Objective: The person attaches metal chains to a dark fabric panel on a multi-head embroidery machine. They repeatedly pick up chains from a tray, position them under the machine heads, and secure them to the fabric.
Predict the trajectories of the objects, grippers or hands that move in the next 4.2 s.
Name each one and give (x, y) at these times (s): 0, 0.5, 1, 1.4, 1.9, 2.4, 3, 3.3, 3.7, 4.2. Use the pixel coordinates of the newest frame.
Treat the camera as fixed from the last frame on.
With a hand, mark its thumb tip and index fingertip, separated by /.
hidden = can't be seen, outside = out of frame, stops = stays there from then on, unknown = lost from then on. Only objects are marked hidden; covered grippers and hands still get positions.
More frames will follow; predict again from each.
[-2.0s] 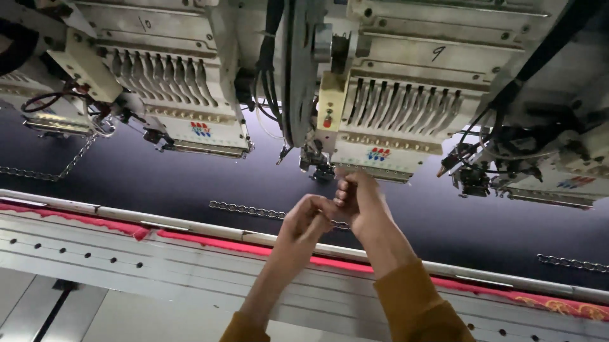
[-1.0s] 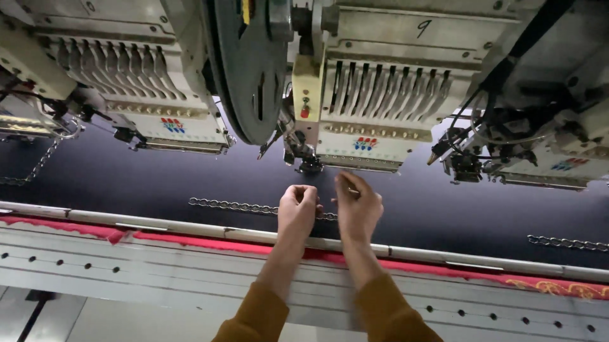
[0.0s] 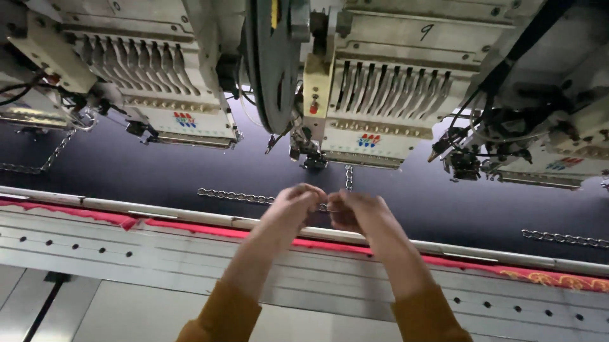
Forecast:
thin pale thread: (326, 198) (325, 195) (321, 201) (361, 235) (427, 262) (462, 261) (469, 219) stops
left hand: (316, 199)/(325, 196) (320, 203)/(330, 202) (314, 205)/(322, 202) (370, 224)/(374, 223) (436, 274)/(426, 278) (449, 236)/(450, 238) (470, 215)/(467, 220) (473, 212)/(467, 216) (471, 209)/(467, 214) (466, 209)/(464, 208)
right hand: (341, 193)/(331, 199) (333, 154)/(328, 157) (338, 173)/(330, 181) (361, 245)/(343, 260) (433, 276)/(424, 279) (467, 277)/(461, 281) (499, 205)/(505, 199) (507, 202)/(507, 202) (535, 204)/(530, 197) (552, 240)/(545, 238)

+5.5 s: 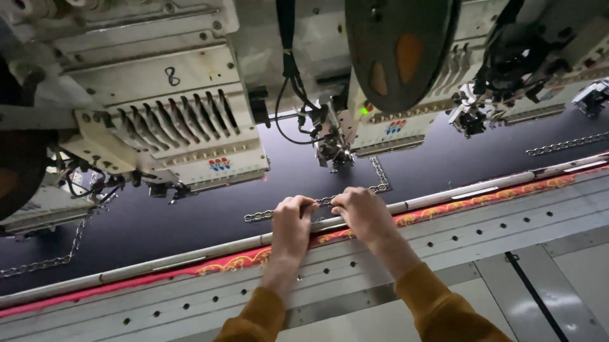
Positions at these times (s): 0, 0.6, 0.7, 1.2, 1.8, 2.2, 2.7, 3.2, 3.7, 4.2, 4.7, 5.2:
thin pale thread: (324, 204) (334, 204) (330, 203) (319, 201) (325, 199) (320, 199) (319, 196) (327, 199) (329, 194) (330, 195) (326, 195) (327, 191)
left hand: (316, 204)/(316, 205) (318, 203)/(318, 203) (317, 205)/(318, 206) (316, 203)/(317, 204) (314, 200)/(316, 199) (314, 200)/(315, 199) (314, 198)/(315, 198) (322, 202)/(323, 201) (318, 194)/(314, 195) (325, 204)/(322, 199) (316, 198)/(313, 199) (313, 205)/(309, 193)
right hand: (337, 208)/(335, 210) (347, 195)/(347, 197) (343, 202)/(342, 202) (330, 197)/(340, 199) (336, 195)/(335, 193) (331, 202)/(334, 206) (326, 194)/(327, 197) (338, 198)/(337, 196) (337, 193)/(336, 192) (337, 195)/(337, 193) (338, 193)/(337, 194) (339, 189)/(339, 190)

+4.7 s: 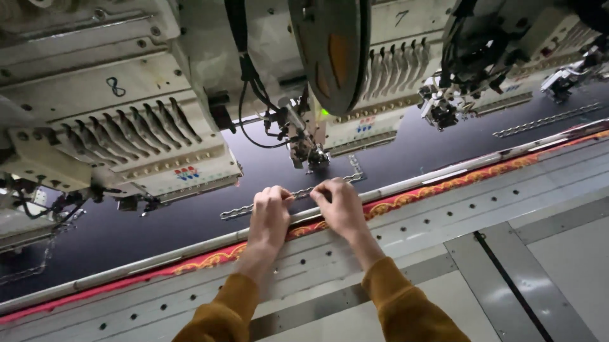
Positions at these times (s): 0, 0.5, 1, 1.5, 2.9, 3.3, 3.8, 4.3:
thin pale thread: (303, 196) (303, 192) (309, 191) (301, 194) (294, 191) (288, 194) (252, 218) (219, 232)
left hand: (292, 200)/(289, 201) (291, 207)/(287, 195) (304, 198)/(303, 197) (283, 196)/(282, 198) (272, 193)/(269, 204) (275, 190)/(275, 201) (253, 237)/(267, 217) (218, 238)/(222, 236)
right hand: (314, 194)/(313, 194) (314, 190)/(315, 190) (314, 191)/(313, 190) (311, 192)/(312, 192) (310, 188)/(312, 188) (303, 197)/(302, 194) (254, 216)/(250, 214) (293, 203)/(297, 201)

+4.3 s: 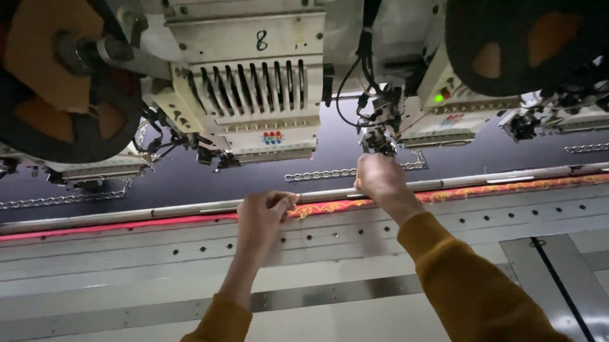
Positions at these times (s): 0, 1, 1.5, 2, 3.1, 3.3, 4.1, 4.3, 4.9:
thin pale thread: (297, 197) (297, 173) (297, 177) (296, 188) (294, 202) (293, 204) (271, 192) hidden hidden
left hand: (295, 202)/(299, 201) (296, 177)/(295, 182) (294, 179)/(296, 183) (297, 188)/(299, 190) (301, 219)/(295, 203) (296, 220)/(297, 215) (264, 189)/(264, 196) (252, 198)/(253, 203) outside
right hand: (356, 185)/(359, 184) (352, 171)/(348, 173) (352, 172)/(350, 174) (341, 178)/(347, 183) (334, 185)/(333, 198) (327, 189)/(329, 193) (284, 181)/(286, 186) (280, 182)/(291, 182) outside

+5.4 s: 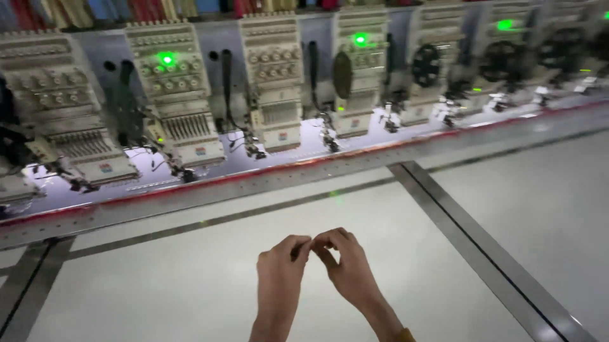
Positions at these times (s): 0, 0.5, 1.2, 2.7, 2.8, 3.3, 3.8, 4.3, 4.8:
left hand: (311, 244)/(312, 247) outside outside outside outside outside outside (435, 145)/(432, 145) (327, 155)/(323, 155)
right hand: (317, 249)/(313, 249) outside unknown

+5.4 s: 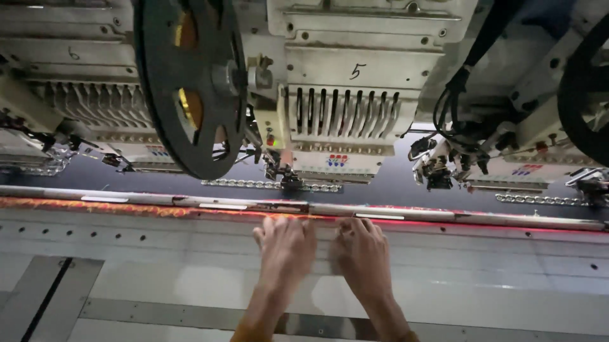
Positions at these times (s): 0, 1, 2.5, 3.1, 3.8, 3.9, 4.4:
left hand: (308, 222)/(303, 246) (321, 195)/(312, 202) (320, 223)/(310, 221) (298, 192)/(295, 187) (296, 187)/(296, 186) (296, 187)/(295, 188) (299, 203)/(298, 200)
right hand: (339, 236)/(337, 230) (327, 244)/(345, 215) (327, 238)/(333, 213) (327, 244)/(336, 212) (328, 244)/(336, 212) (327, 246)/(335, 212) (332, 205)/(336, 198)

